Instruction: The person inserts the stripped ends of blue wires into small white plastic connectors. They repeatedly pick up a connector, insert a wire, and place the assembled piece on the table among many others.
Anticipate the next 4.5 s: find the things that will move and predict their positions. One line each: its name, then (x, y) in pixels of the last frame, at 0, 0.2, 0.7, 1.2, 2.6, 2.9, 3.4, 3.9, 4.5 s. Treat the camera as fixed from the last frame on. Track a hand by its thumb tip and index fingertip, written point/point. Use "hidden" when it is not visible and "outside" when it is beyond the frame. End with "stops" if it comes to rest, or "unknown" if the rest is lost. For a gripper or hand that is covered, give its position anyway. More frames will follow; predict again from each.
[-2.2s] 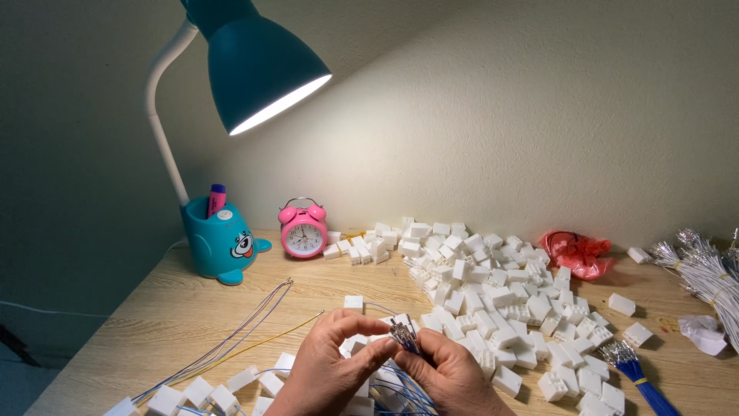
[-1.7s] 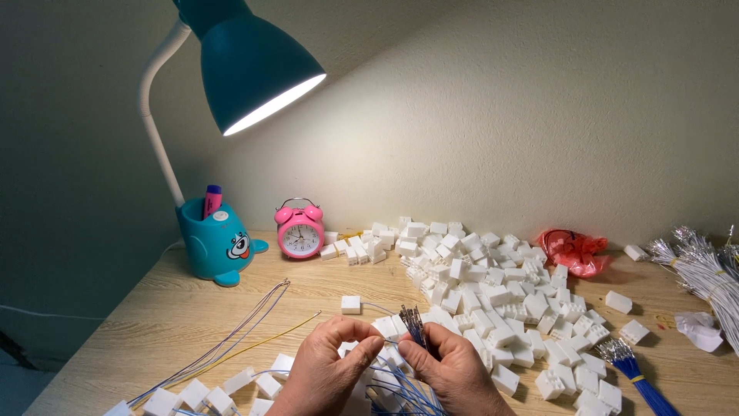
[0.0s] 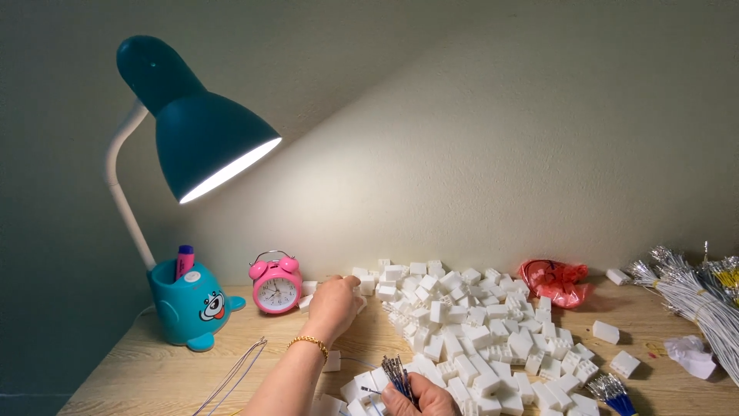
hand-sized bunch of blue wires: hidden (405, 379) (406, 380) (406, 381) (402, 398) (405, 398) (405, 402) (402, 403) (401, 388)
white plastic connector: hidden (356, 303) (318, 373) (308, 381) (333, 389) (343, 394) (355, 399) (352, 397) (341, 411)
left hand: (358, 300)/(357, 287) (346, 292)/(351, 275) (323, 393)/(321, 338) (309, 388)/(308, 353) (323, 385)/(332, 369) (335, 392)/(343, 381) (344, 397)/(342, 395) (347, 398)/(342, 399) (334, 413)/(341, 384)

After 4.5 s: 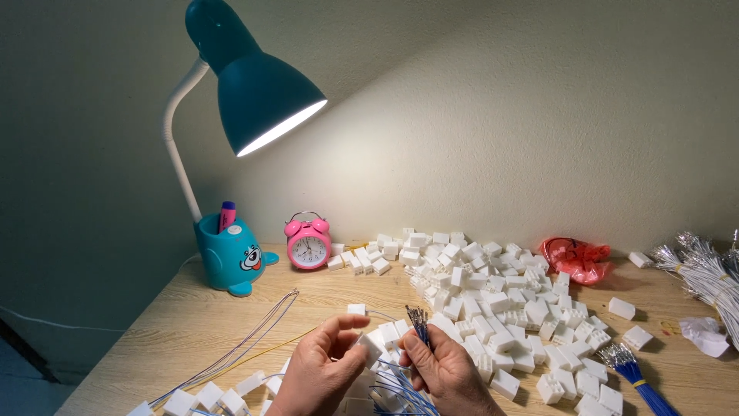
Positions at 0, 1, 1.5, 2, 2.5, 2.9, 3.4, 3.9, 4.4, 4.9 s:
hand-sized bunch of blue wires: (423, 336) (407, 349) (424, 338) (426, 341) (427, 338) (425, 339) stops
white plastic connector: (335, 262) (335, 262) (335, 262) (344, 270) (353, 277) (359, 335) (351, 325) (352, 327) (354, 325) (360, 329)
left hand: (363, 349)/(369, 327) (376, 338)/(379, 345) (325, 267)/(330, 261) (334, 269)/(341, 267) (354, 289)/(354, 261) (368, 352)/(362, 315) (347, 331)/(355, 305) (345, 323)/(354, 309) (352, 327)/(354, 301) (357, 333)/(360, 307)
right hand: (408, 339)/(398, 350) (390, 353)/(379, 353) (407, 344)/(409, 350) (408, 344)/(412, 353) (411, 343)/(412, 348) (405, 345)/(408, 352) stops

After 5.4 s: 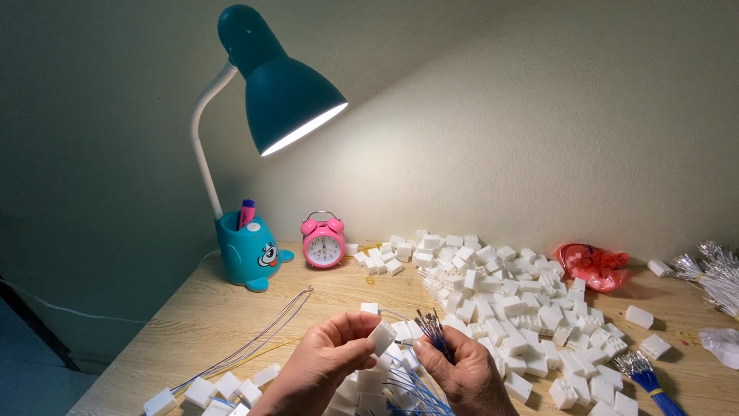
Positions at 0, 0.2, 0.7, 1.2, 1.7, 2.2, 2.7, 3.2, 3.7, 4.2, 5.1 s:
hand-sized bunch of blue wires: (438, 341) (439, 342) (437, 348) (437, 346) (434, 346) (431, 347) (427, 345) (447, 326) (451, 321) (449, 320) (429, 338)
white plastic connector: (381, 337) (379, 338) (383, 346) (385, 347) (387, 347) (393, 349) (392, 348) hidden hidden hidden hidden
left hand: (380, 340)/(383, 326) (376, 335)/(383, 321) (376, 341)/(385, 323) (377, 341)/(385, 319) (379, 339)/(386, 327) (384, 342)/(392, 330) (383, 343)/(391, 330) (369, 295)/(372, 296) (391, 264)/(395, 267) (391, 268)/(400, 271) (398, 318)/(396, 322)
right hand: (418, 347)/(419, 356) (419, 348)/(420, 357) (416, 353)/(425, 365) (416, 353)/(429, 365) (415, 355)/(423, 364) (409, 351)/(417, 366) (409, 350)/(409, 360) (434, 327)/(423, 338) (443, 323)/(432, 334) (446, 325)/(432, 335) (419, 342)/(427, 359)

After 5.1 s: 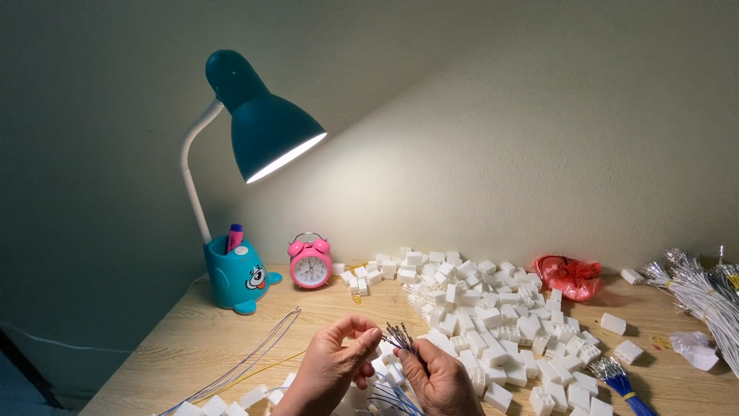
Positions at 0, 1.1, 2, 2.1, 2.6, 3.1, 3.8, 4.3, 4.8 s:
hand-sized bunch of blue wires: (410, 350) (425, 343) (414, 360) (414, 360) (415, 360) (414, 361) (407, 353) (400, 363) (422, 352)
white plastic connector: (373, 352) (355, 352) (358, 352) (360, 353) (366, 357) (368, 358) hidden hidden hidden
left hand: (379, 331)/(378, 335) (349, 347)/(353, 330) (350, 348)/(352, 333) (352, 348)/(355, 334) (359, 353)/(362, 340) (363, 357)/(363, 341) (345, 366)/(359, 350) (366, 354)/(371, 352) (341, 285)/(347, 278)
right hand: (400, 355)/(409, 371) (408, 346)/(417, 365) (394, 364)/(406, 380) (395, 364)/(408, 380) (397, 365)/(410, 378) (395, 368)/(412, 382) (392, 358)/(385, 365) (385, 370)/(380, 379) (402, 354)/(407, 364)

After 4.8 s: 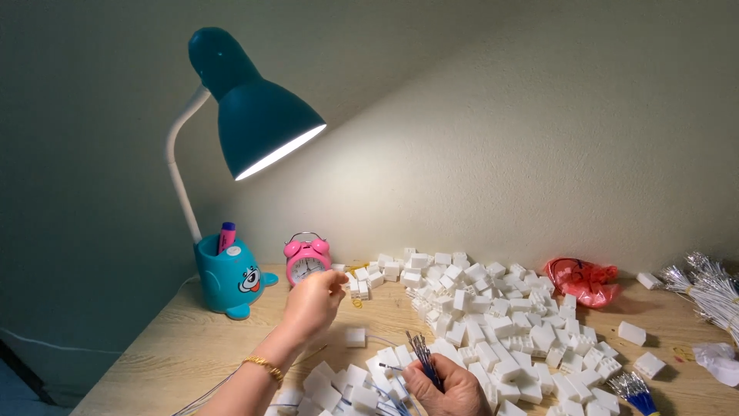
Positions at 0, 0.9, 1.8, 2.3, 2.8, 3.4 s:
white plastic connector: hidden (367, 299) (341, 358) (357, 366) (368, 377) (366, 378)
left hand: (340, 291)/(346, 282) (371, 304)/(367, 287) (335, 351)/(342, 332) (363, 376)/(362, 338) (364, 388)/(372, 360) (360, 384)/(369, 357)
right hand: (407, 369)/(412, 379) (413, 363)/(418, 374) (409, 370)/(412, 377) (410, 370)/(414, 377) (408, 384)/(416, 396) (407, 389)/(417, 400)

